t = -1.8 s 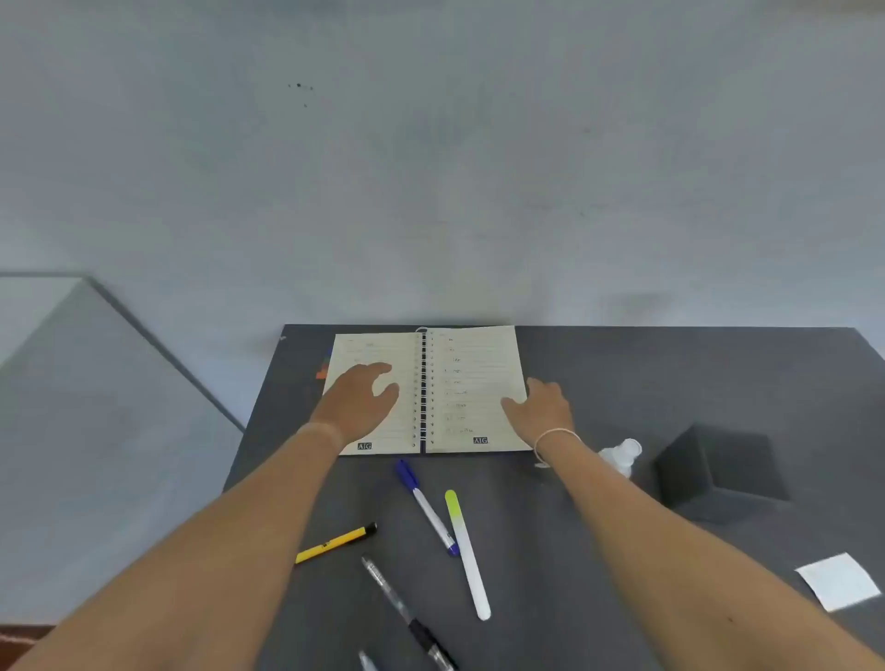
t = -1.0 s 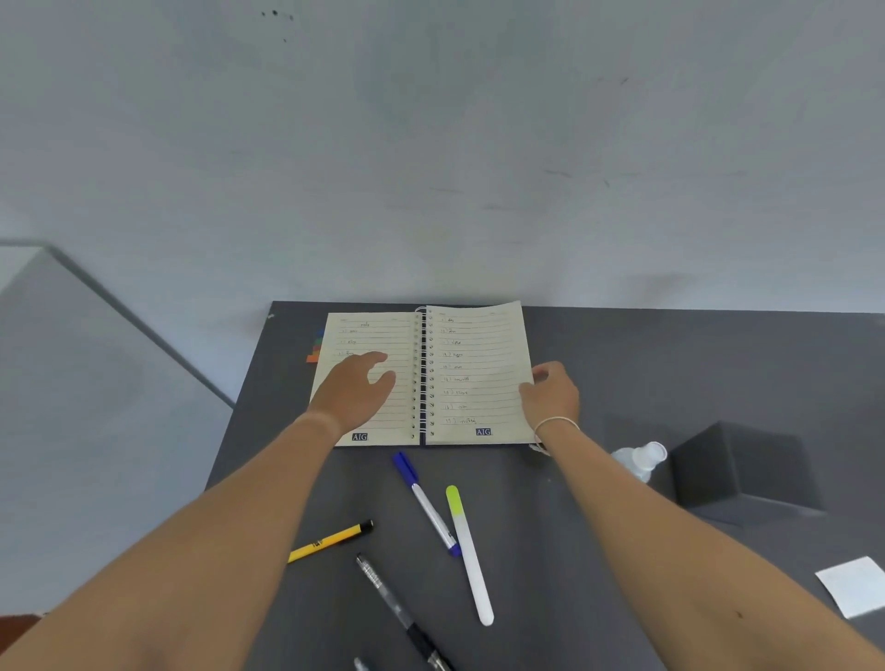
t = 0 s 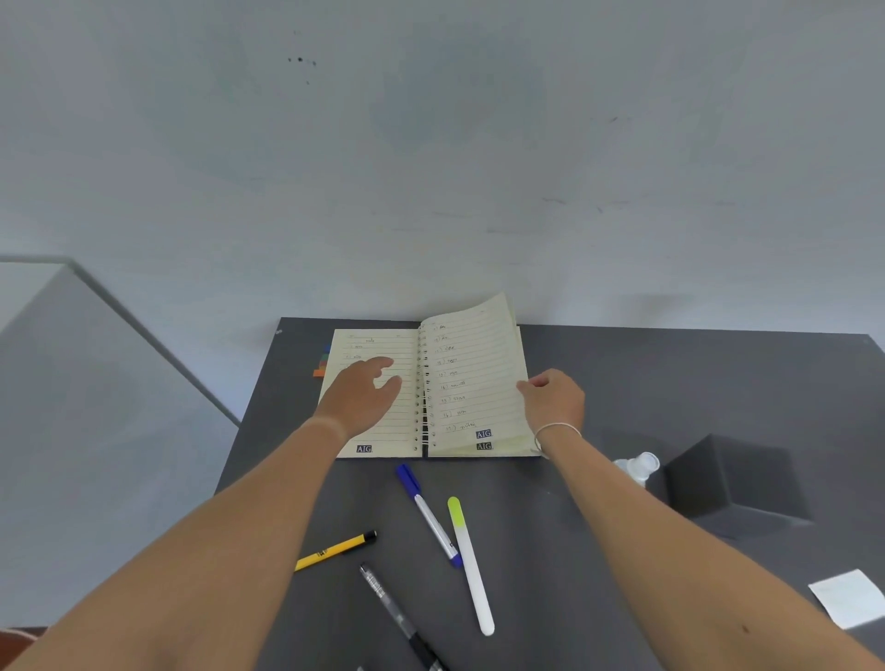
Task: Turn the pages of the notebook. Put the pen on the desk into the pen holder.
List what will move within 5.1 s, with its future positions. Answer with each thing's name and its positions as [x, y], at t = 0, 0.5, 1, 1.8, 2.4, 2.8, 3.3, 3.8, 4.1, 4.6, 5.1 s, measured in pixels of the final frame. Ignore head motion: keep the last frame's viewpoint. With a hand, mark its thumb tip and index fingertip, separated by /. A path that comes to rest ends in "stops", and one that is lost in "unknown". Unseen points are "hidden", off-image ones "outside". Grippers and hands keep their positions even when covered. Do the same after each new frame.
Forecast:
notebook page: [474, 375] [465, 372] [416, 355] [390, 377] [384, 387] [371, 391] stops
yellow pen: [332, 551] [332, 551] [332, 551] [332, 551] [332, 551] [332, 551] [332, 551] [348, 537] [339, 541] [345, 539] [375, 546]
white highlighter with green tip: [472, 566] [472, 566] [472, 566] [472, 566] [472, 566] [472, 566] [472, 566] [472, 566] [471, 562] [466, 520] [439, 490]
left hand: [397, 375]/[391, 356] [387, 362]/[386, 344] [356, 350]/[354, 335] [382, 404]/[386, 373] [383, 420]/[385, 390] [367, 427]/[367, 396] [351, 456]/[350, 429] [331, 553]/[336, 513] [315, 563]/[329, 543] [323, 570]/[328, 558] [357, 577]/[369, 567]
right hand: [524, 383]/[526, 389] [501, 371]/[502, 372] [434, 356]/[427, 359] [451, 383]/[447, 372] [462, 408]/[462, 391] [463, 417]/[465, 399] [478, 448]/[478, 429] [464, 526]/[478, 538] [464, 546]/[474, 556] [466, 537]/[474, 534] [423, 504]/[437, 496]

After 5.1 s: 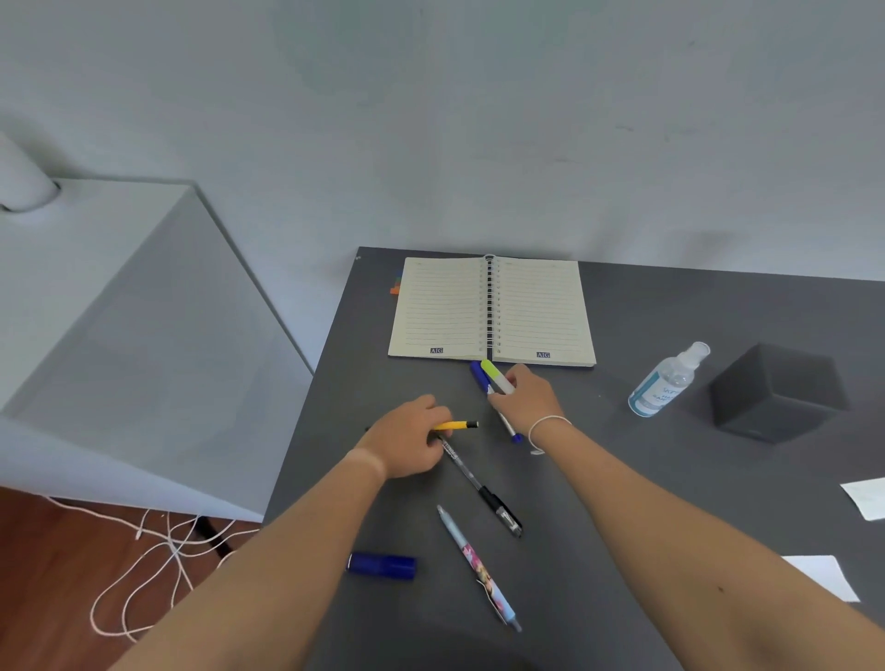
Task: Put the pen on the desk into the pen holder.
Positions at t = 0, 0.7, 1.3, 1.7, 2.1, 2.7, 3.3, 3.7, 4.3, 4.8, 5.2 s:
yellow pen: [447, 426] [460, 426] [490, 292] [660, 215] [800, 289] [763, 313] [776, 380] stops
black and clear pen: [480, 487] [486, 442] [508, 273] [681, 207] [818, 242] [780, 287] [775, 354] stops
white pen with blue cap: [496, 403] [520, 376] [626, 284] [831, 255] outside [855, 348] [845, 354] [828, 355] stops
white highlighter with green tip: [503, 383] [529, 374] [641, 291] [856, 265] outside [874, 356] [829, 382] stops
left hand: [436, 440]/[445, 436] [452, 439]/[455, 434] [493, 312]/[510, 313] [684, 217]/[701, 209] [828, 283]/[857, 259] [792, 318]/[819, 307] [784, 325]/[817, 313] [783, 310]/[816, 290] [713, 291]/[723, 266] [451, 356]/[460, 333] [366, 464]/[383, 439]
right hand: [490, 393]/[502, 388] [518, 392]/[525, 394] [626, 281]/[616, 281] [852, 227]/[832, 231] outside [877, 335]/[873, 323] [860, 349]/[864, 324] outside [836, 307]/[818, 275] [574, 374]/[561, 344] [463, 483]/[452, 459]

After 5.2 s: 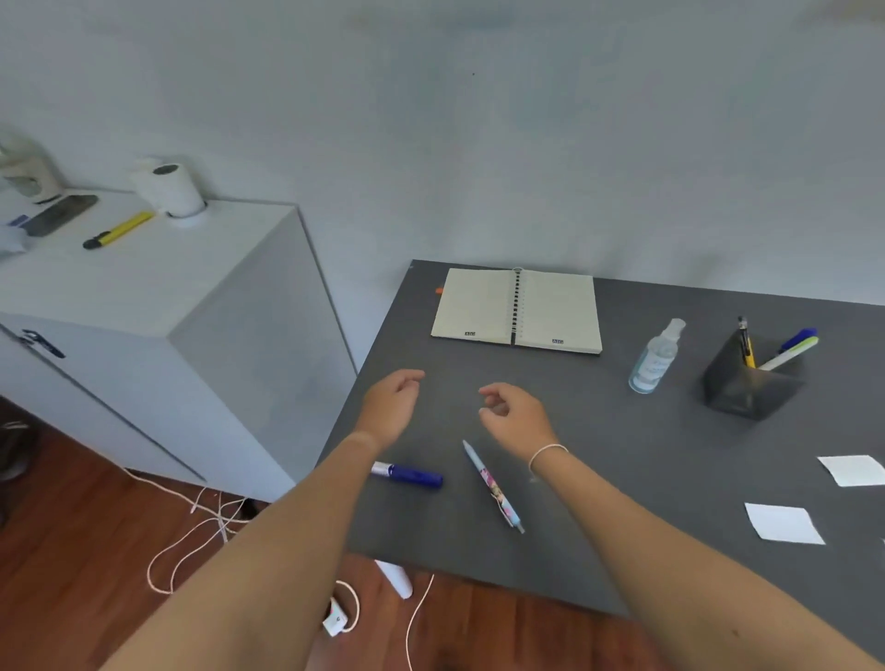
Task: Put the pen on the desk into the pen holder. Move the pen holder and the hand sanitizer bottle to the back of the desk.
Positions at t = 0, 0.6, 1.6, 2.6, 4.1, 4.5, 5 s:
light blue patterned pen: [494, 487] [481, 462] [784, 313] [764, 354] [788, 255] stops
thick blue marker: [401, 473] [406, 473] [718, 312] [736, 332] [795, 267] stops
black mesh pen holder: [751, 379] [751, 379] [751, 379] [751, 379] [755, 369] [773, 319] [763, 288]
left hand: [412, 387]/[425, 374] [396, 475]/[403, 463] [728, 319]/[726, 304] [765, 345]/[755, 335] [734, 374]/[720, 345] [754, 325]/[731, 300] [749, 303]/[727, 283]
right hand: [483, 411]/[476, 396] [489, 468]/[487, 461] [820, 294]/[828, 286] [813, 343]/[809, 342] [778, 387]/[781, 374] [797, 332]/[799, 317] [785, 306]/[782, 291]

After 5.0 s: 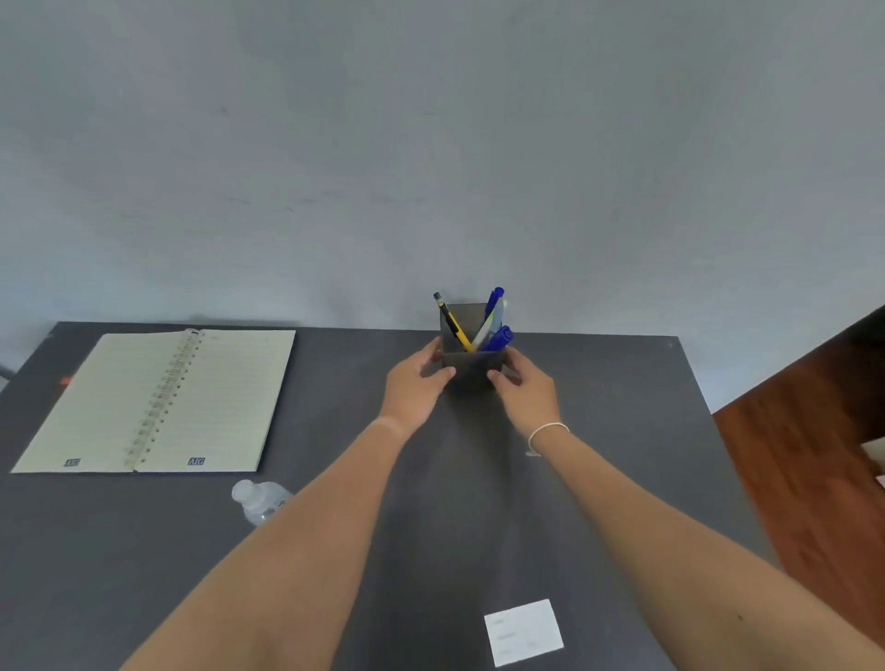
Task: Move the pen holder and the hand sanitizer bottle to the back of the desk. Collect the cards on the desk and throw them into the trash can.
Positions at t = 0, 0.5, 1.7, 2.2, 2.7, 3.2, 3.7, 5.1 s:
hand sanitizer bottle: [264, 504] [264, 504] [264, 504] [272, 510] [318, 478] [500, 410] [553, 361] [538, 326]
left hand: [451, 372]/[438, 339] [455, 352]/[441, 322] [289, 391]/[300, 368] [191, 450]/[211, 424] [229, 436]/[247, 413] [392, 443]/[399, 421] [458, 436]/[456, 408] [468, 443]/[464, 409]
right hand: [491, 374]/[500, 346] [494, 357]/[505, 328] [385, 448]/[397, 406] [260, 524]/[266, 478] [309, 481]/[316, 450] [500, 399]/[505, 372] [556, 351]/[553, 332] [544, 325]/[547, 292]

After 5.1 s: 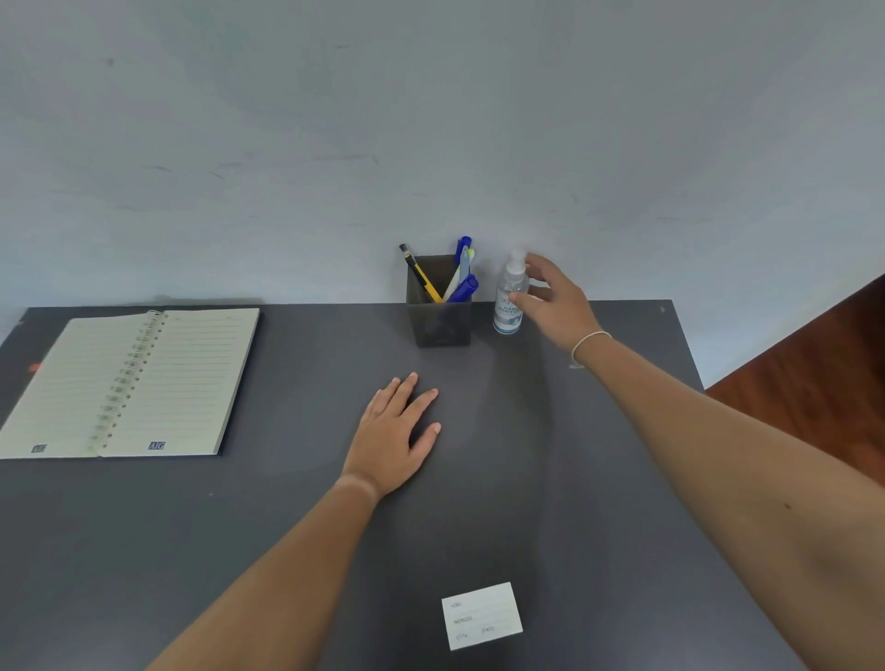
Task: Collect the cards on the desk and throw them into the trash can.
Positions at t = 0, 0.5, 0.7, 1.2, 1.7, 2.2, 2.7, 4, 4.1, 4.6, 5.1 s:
white card: [481, 616] [481, 616] [481, 616] [479, 627] [483, 659] [480, 660] outside [473, 652] [464, 649] [433, 658] [417, 669]
white card: outside outside outside outside outside outside outside [378, 635] [378, 631] [385, 609] [408, 645]
left hand: [434, 422]/[432, 386] [416, 475]/[416, 441] [404, 520]/[405, 486] [378, 650]/[382, 598] outside/[347, 670] outside outside [335, 627]/[345, 621] [333, 628]/[345, 620] [344, 635]/[361, 594] [367, 655]/[382, 649]
right hand: [513, 293]/[517, 256] [536, 390]/[533, 359] [521, 475]/[513, 442] [495, 629]/[482, 574] outside/[500, 609] [500, 670]/[498, 634] outside [501, 647]/[474, 612] [493, 645]/[467, 608] [455, 635]/[448, 624] [444, 638]/[444, 648]

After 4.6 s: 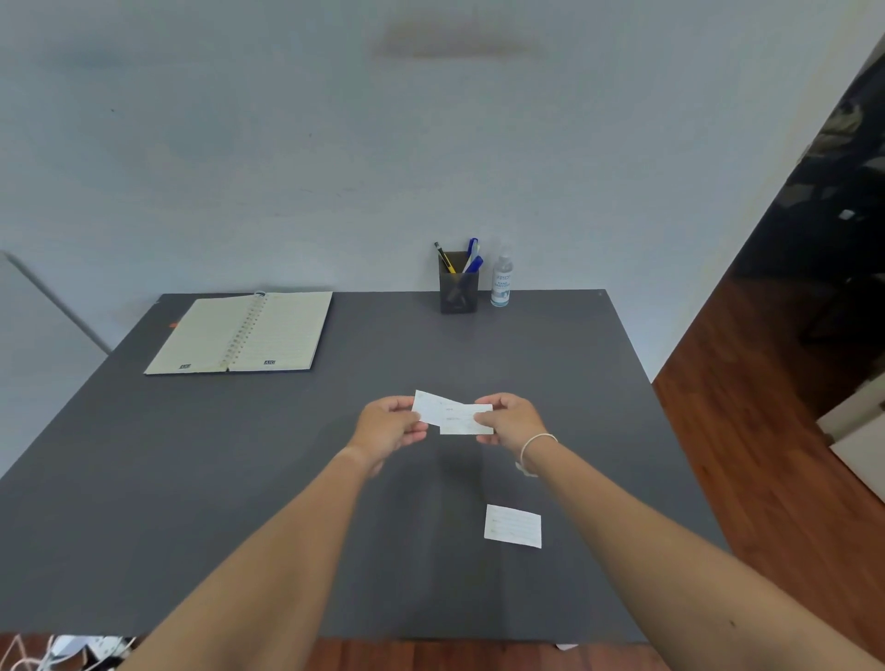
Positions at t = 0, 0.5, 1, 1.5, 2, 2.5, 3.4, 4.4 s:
white card: [467, 421] [461, 412] [460, 418] [461, 421] [473, 444] [478, 467] [465, 467] [480, 444]
white card: [437, 408] [454, 410] [458, 417] [459, 422] [472, 445] [477, 467] [466, 468] [479, 445]
white card: [513, 526] [513, 526] [513, 526] [513, 526] [513, 526] [514, 526] [526, 514] [493, 446]
left hand: [415, 417]/[422, 406] [431, 416]/[440, 411] [436, 418]/[439, 413] [438, 418]/[440, 410] [449, 441]/[454, 439] [455, 465]/[458, 464] [442, 466]/[446, 463] [459, 444]/[464, 442]
right hand: [478, 419]/[475, 407] [472, 413]/[474, 405] [475, 417]/[475, 406] [475, 422]/[476, 411] [501, 455]/[504, 435] [520, 534]/[522, 505] [528, 521]/[531, 502] [480, 455]/[496, 426]

